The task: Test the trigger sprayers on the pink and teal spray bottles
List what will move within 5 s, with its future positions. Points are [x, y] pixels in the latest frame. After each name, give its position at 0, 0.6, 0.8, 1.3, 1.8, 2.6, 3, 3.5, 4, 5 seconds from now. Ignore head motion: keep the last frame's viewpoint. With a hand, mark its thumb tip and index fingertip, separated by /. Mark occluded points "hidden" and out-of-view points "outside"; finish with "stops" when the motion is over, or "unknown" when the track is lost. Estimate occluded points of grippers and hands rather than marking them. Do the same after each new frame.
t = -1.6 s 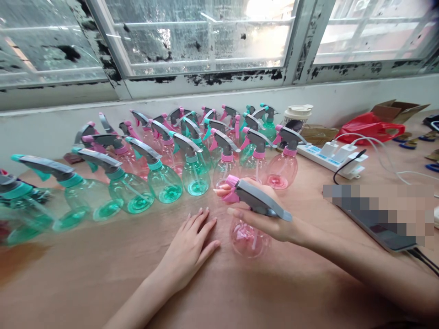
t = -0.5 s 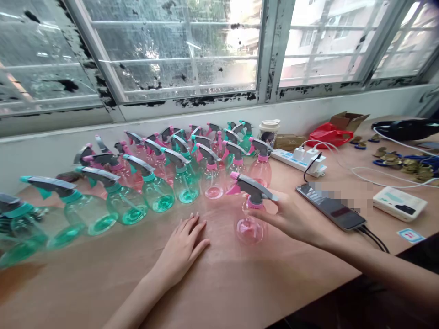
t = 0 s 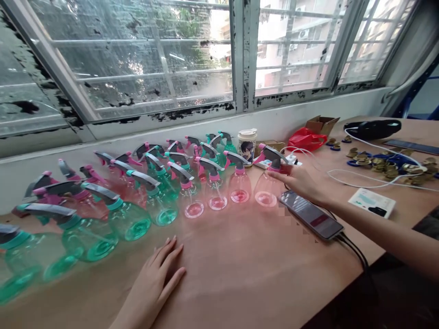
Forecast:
pink spray bottle: [268, 184] [261, 177] [260, 178] [264, 183] stops
teal spray bottle: [8, 272] [8, 272] [8, 272] [8, 272] [8, 272] outside outside [175, 285] [198, 261] [192, 248]
left hand: [181, 269]/[185, 246] [180, 267]/[182, 242] [180, 267]/[182, 242] [136, 322]/[141, 290] outside outside outside [193, 305]/[174, 263] [188, 294]/[179, 249] [183, 304]/[179, 251]
right hand: [267, 172]/[268, 174] [258, 168]/[258, 167] [258, 170]/[261, 165] [256, 212]/[263, 198] outside/[137, 320] outside outside/[135, 311] [129, 298]/[138, 249] [187, 248]/[162, 236] [170, 236]/[176, 239]

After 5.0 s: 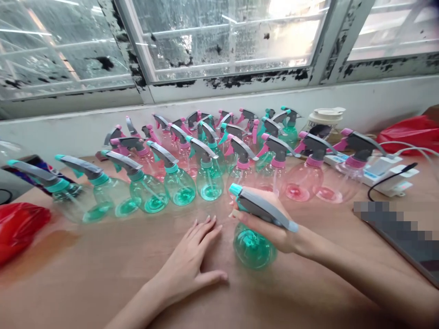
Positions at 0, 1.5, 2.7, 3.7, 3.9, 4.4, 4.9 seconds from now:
left hand: [225, 278]/[223, 227] [221, 262]/[224, 228] stops
right hand: [237, 215]/[242, 221] [242, 223]/[229, 216] [239, 220]/[234, 209] [240, 217]/[236, 211] [240, 216]/[236, 206] [240, 216]/[235, 204] [240, 218]/[230, 201]

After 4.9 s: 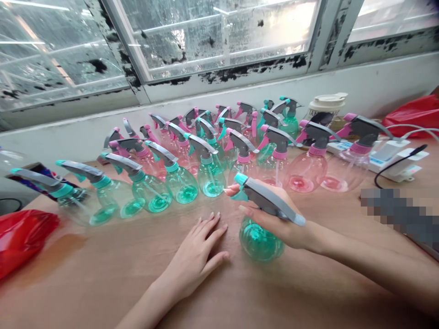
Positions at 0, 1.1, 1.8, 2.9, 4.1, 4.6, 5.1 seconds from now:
teal spray bottle: [262, 228] [264, 229] [264, 229] [264, 228] [37, 275] [59, 212] [64, 214]
left hand: [229, 254]/[228, 227] [229, 257]/[228, 226] [230, 257]/[228, 226] [231, 259]/[229, 226] [20, 306]/outside [44, 213]/[40, 206] [37, 213]/[36, 204]
right hand: [242, 212]/[232, 195] [244, 213]/[236, 202] [244, 213]/[234, 201] [242, 213]/[233, 198] outside/[56, 295] [146, 300]/[153, 271] [146, 300]/[153, 274]

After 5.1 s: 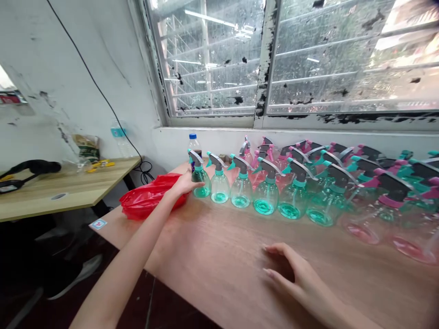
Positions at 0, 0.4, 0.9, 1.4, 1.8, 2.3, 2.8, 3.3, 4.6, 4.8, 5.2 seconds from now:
teal spray bottle: [219, 183] [219, 183] [219, 183] [226, 197] [372, 255] outside outside outside outside outside outside
left hand: [200, 172]/[199, 167] [220, 186]/[213, 176] [225, 188]/[215, 173] [230, 203]/[216, 185] [375, 272]/[358, 230] outside [391, 299]/[384, 266] [384, 297]/[378, 267] stops
right hand: [270, 270]/[267, 253] [275, 270]/[269, 259] [263, 241]/[256, 226] [239, 225]/[243, 193] [365, 225]/[359, 207] outside outside/[418, 218] outside outside/[436, 224] outside outside/[438, 231]

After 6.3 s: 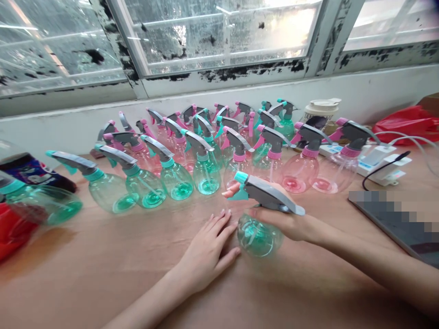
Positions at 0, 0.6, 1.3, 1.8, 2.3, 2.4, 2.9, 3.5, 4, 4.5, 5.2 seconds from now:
teal spray bottle: [260, 224] [261, 225] [262, 221] [260, 223] [261, 226] [261, 225] [262, 225] [262, 224] [265, 224] [268, 234] hidden
right hand: [249, 213]/[229, 197] [247, 210]/[230, 198] [249, 209]/[228, 193] [252, 212]/[233, 202] [253, 213]/[232, 200] [252, 211]/[229, 194] [252, 212]/[230, 192] [251, 213]/[238, 203] [248, 210]/[231, 192] [244, 209]/[232, 194] [72, 279]/[67, 257]

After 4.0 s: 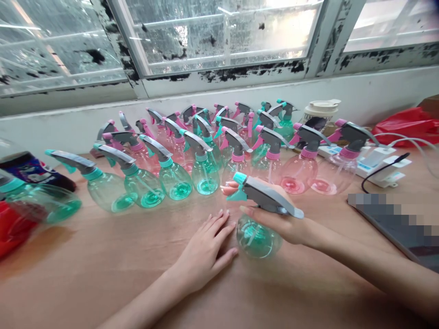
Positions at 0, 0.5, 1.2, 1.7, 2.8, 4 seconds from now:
teal spray bottle: [259, 226] [259, 228] [120, 294] [33, 280] [69, 205] [62, 201]
teal spray bottle: [108, 189] [108, 189] [108, 189] [108, 189] [99, 210] [252, 245]
left hand: [235, 250]/[236, 224] [237, 255]/[237, 225] [144, 298]/[124, 255] [44, 293]/[34, 264] [77, 212]/[56, 204] [257, 286]/[246, 232]
right hand: [245, 210]/[228, 193] [241, 210]/[228, 195] [68, 277]/[64, 256] outside/[23, 240] [53, 183]/[64, 183] [226, 242]/[222, 214]

